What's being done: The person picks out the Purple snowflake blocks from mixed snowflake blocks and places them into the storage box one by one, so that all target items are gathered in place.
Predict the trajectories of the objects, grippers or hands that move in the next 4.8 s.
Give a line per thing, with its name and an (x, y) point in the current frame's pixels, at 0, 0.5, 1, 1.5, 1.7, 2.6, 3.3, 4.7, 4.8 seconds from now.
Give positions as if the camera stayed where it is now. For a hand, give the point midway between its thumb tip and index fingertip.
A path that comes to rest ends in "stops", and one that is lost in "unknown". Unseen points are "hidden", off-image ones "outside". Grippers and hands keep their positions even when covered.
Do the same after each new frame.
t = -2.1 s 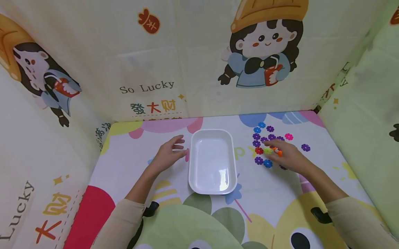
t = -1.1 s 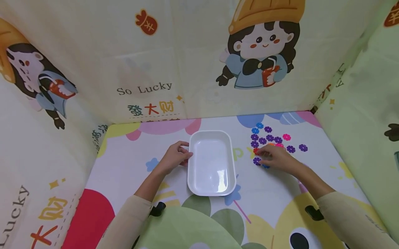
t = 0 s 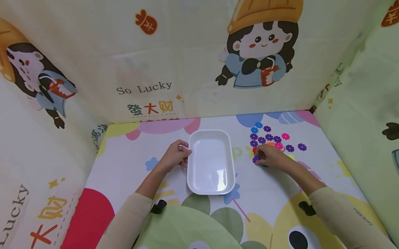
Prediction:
purple snowflake block: (256, 160) (255, 160) (251, 157) (242, 149) (237, 148) (210, 163) (201, 172) (199, 183) (199, 183)
right hand: (257, 162) (256, 163) (252, 158) (243, 150) (237, 149) (209, 165) (200, 173) (198, 183) (197, 183)

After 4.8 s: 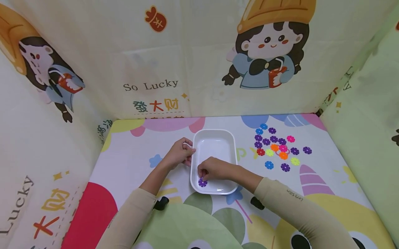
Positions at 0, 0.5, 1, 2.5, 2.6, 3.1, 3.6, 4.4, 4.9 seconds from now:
purple snowflake block: (286, 167) (286, 167) (286, 167) (286, 167) (286, 167) (285, 167) (285, 167) (276, 161) (259, 153)
right hand: (201, 182) (203, 179) (216, 169) (285, 167) (285, 168) (286, 169) (287, 169) (278, 162) (260, 153)

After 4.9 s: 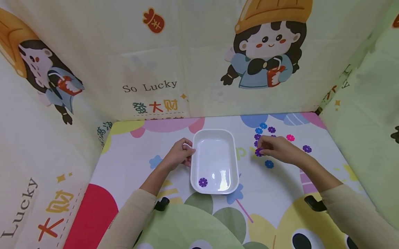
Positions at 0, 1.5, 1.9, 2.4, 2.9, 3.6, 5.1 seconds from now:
purple snowflake block: (259, 152) (209, 162) (204, 166) (202, 168) stops
right hand: (260, 152) (208, 163) (203, 166) (202, 168) (202, 168) (201, 168) (231, 148)

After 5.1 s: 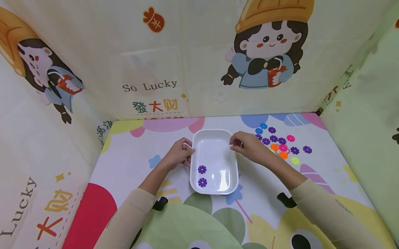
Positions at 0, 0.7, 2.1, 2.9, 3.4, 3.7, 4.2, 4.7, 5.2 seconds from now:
purple snowflake block: (258, 144) (258, 144) (258, 145) (257, 144) (257, 144) (256, 143) (254, 143) (247, 136) (232, 136)
right hand: (231, 148) (256, 141) (258, 144) (258, 145) (258, 145) (257, 144) (255, 143) (247, 137) (231, 136)

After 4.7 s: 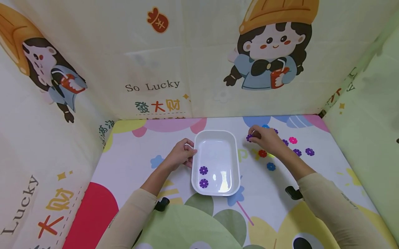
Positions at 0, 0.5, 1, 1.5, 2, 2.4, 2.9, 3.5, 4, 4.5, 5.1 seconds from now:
purple snowflake block: (249, 138) (234, 137) (220, 143) (211, 149) (205, 155) (204, 156) stops
right hand: (250, 138) (234, 137) (219, 143) (210, 149) (205, 154) (203, 156) (202, 158) (202, 159) (204, 157) (213, 153) (240, 146)

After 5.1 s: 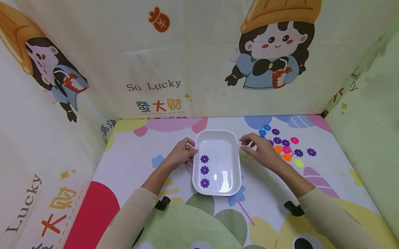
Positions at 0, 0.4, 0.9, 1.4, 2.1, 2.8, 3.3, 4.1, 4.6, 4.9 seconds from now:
purple snowflake block: (261, 138) (261, 138) (261, 138) (261, 138) (261, 138) (261, 138) (261, 138) (260, 138) (254, 134) (247, 134)
right hand: (241, 146) (260, 143) (266, 140) (263, 139) (262, 138) (262, 139) (262, 139) (261, 139) (255, 135) (247, 134)

